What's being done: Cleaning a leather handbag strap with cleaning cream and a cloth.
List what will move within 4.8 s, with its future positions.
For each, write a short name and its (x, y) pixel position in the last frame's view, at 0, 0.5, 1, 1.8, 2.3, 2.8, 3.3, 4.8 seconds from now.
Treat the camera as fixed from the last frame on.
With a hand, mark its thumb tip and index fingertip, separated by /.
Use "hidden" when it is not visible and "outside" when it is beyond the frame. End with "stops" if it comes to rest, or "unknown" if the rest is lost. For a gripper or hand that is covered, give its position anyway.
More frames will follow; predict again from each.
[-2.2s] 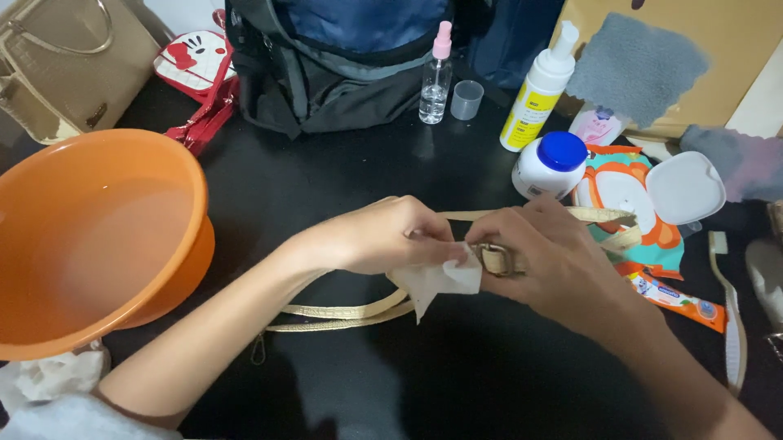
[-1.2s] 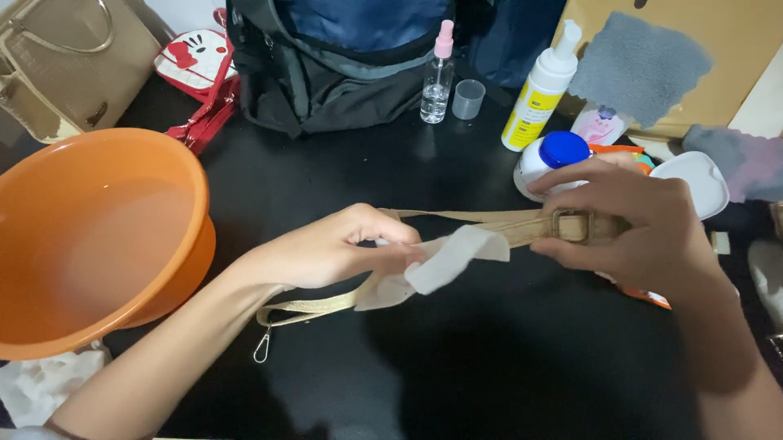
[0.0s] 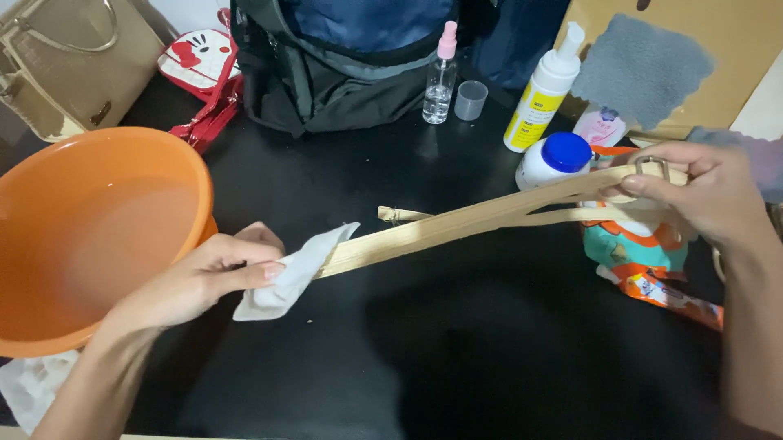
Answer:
beige handbag strap: (514, 210) (505, 250) (445, 313) (450, 296) (445, 200) (477, 206) (494, 219) (495, 196)
white wet wipe: (291, 275) (290, 157) (525, 200) (499, 232) (502, 252) (483, 257) (479, 258) (321, 280)
left hand: (280, 272)/(261, 299) (265, 181)/(285, 169) (496, 247)/(507, 215) (466, 201)/(496, 223) (499, 230)/(500, 240) (476, 228)/(472, 250) (471, 252)/(470, 256) (312, 287)/(322, 288)
right hand: (629, 181)/(626, 171) (583, 189)/(561, 182) (528, 191)/(514, 169) (506, 186)/(496, 158) (485, 198)/(481, 174) (485, 220)/(473, 194) (509, 212)/(496, 230) (585, 138)/(580, 149)

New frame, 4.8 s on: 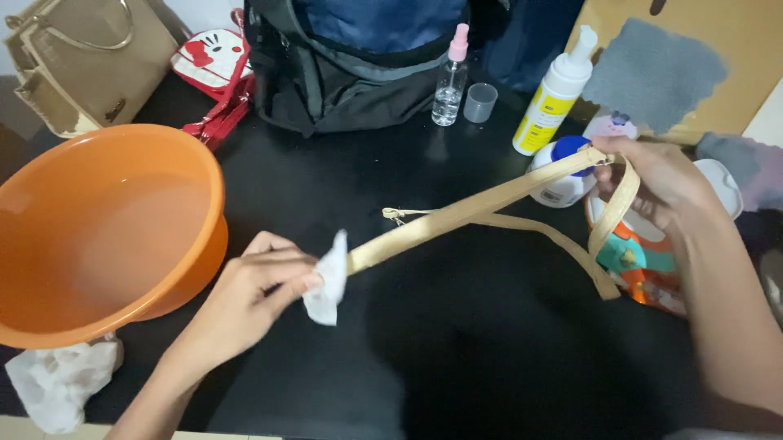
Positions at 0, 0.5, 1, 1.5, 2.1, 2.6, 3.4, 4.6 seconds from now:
beige handbag strap: (502, 198) (495, 198) (465, 250) (465, 250) (474, 272) (468, 248) (458, 253) (461, 250)
white wet wipe: (328, 279) (263, 189) (411, 214) (501, 256) (532, 269) (485, 262) (525, 247) (497, 242)
left hand: (319, 285)/(328, 287) (253, 190)/(284, 183) (397, 213)/(410, 205) (488, 272)/(489, 213) (458, 271)/(481, 256) (454, 260)/(468, 224) (447, 264)/(462, 232) (449, 257)/(464, 233)
right hand: (592, 141)/(587, 152) (549, 182)/(535, 174) (498, 225)/(489, 208) (514, 244)/(509, 241) (538, 260)/(542, 263) (527, 260)/(500, 239) (530, 247)/(535, 245) (505, 251)/(502, 236)

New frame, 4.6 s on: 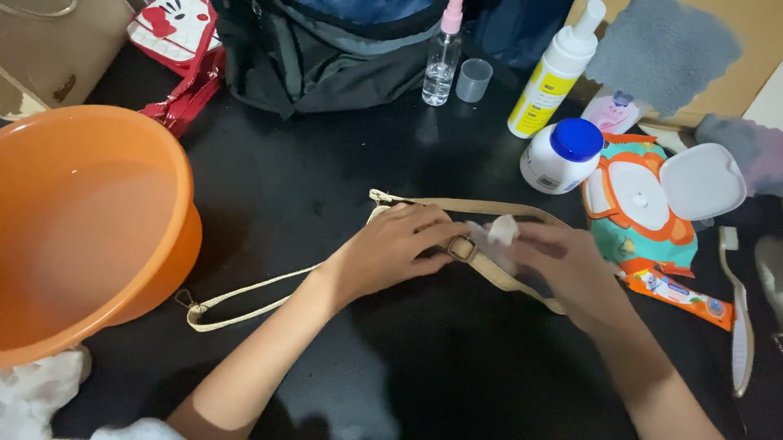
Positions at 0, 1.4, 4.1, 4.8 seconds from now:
beige handbag strap: (461, 248) (465, 263) (471, 72) (471, 173)
white wet wipe: (498, 238) (502, 275) (533, 216) (543, 231)
left hand: (449, 256)/(464, 231) (473, 289)/(451, 247) unknown
right hand: (507, 249)/(503, 231) (483, 259)/(506, 305) (534, 220)/(520, 227) (580, 229)/(572, 182)

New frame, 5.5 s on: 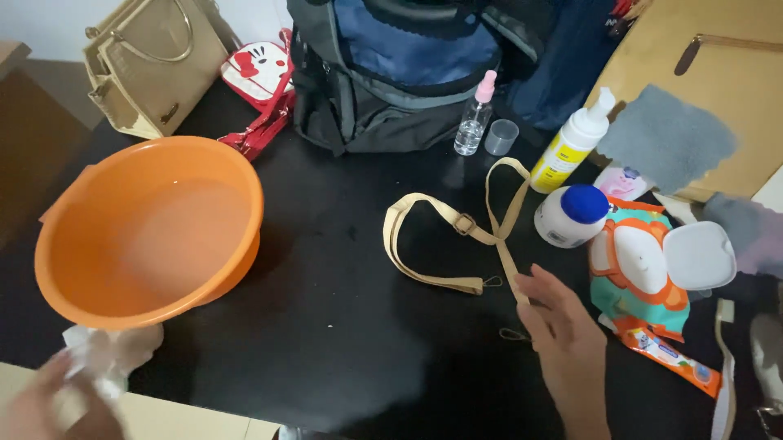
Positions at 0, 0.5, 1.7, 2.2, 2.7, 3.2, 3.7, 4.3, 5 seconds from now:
white wet wipe: (92, 361) (119, 355) stops
white wet wipe: hidden hidden hidden hidden hidden (647, 258) (659, 258) (531, 278) (484, 277)
right hand: (525, 309)/(533, 268) (665, 268)/(665, 248) (642, 266)/(640, 238) (639, 257)/(633, 235) (643, 261)/(646, 254) (657, 271)/(662, 253) (672, 260)/(680, 253) (588, 261)/(574, 255) (495, 272)/(462, 249)

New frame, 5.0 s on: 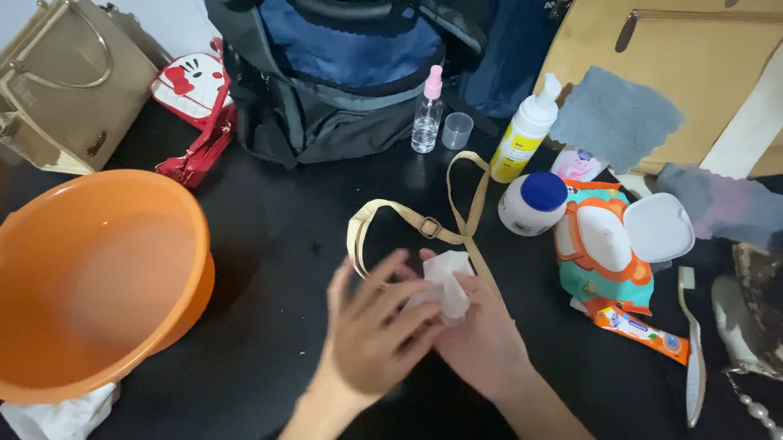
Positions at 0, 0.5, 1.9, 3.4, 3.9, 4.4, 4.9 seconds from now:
white wet wipe: (445, 284) (310, 232) (84, 234) (92, 230) (38, 222) outside outside
left hand: (441, 321)/(438, 308) (304, 329)/(305, 314) (340, 223)/(344, 217) (328, 229)/(335, 223) (324, 226)/(331, 221) (319, 223)/(327, 220) (299, 223)/(308, 218)
right hand: (456, 277)/(422, 255) (294, 242)/(276, 217) (78, 230)/(59, 237) (101, 233)/(72, 231) (121, 231)/(103, 256) (86, 233)/(83, 257) outside

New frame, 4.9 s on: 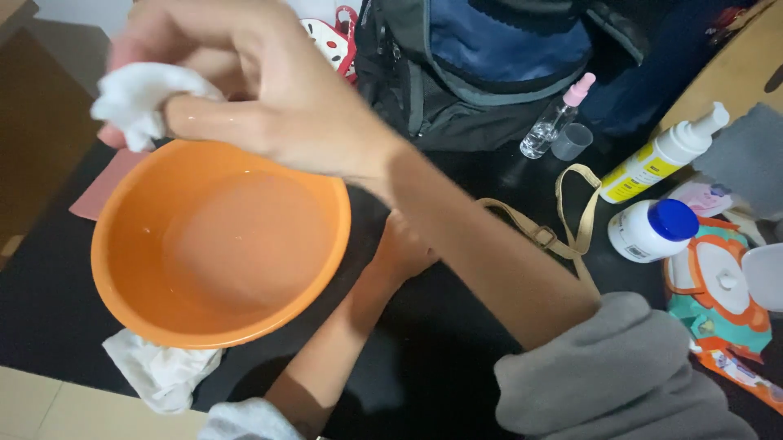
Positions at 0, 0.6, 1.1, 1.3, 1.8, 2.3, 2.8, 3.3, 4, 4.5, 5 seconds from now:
white wet wipe: (144, 100) (242, 167) (521, 215) (571, 256) (581, 247) (574, 281) (492, 227) (565, 289) (575, 360) (538, 337) (495, 195)
left hand: (431, 209)/(441, 206) (426, 201)/(425, 189) (493, 227)/(477, 179) (567, 258)/(567, 236) (539, 223)/(539, 222) (542, 263)/(547, 229) (478, 205)/(486, 210) (526, 252)/(543, 255) (549, 315)/(553, 298) (490, 311)/(519, 293) (493, 236)/(508, 183)
right hand: (174, 132)/(142, 116) (265, 138)/(245, 142) (535, 228)/(539, 193) (554, 270)/(555, 257) (631, 252)/(614, 277) (635, 267)/(635, 303) (635, 255)/(608, 254) (601, 280)/(600, 269) (711, 396)/(630, 358) (594, 358)/(575, 341) (562, 261)/(568, 246)

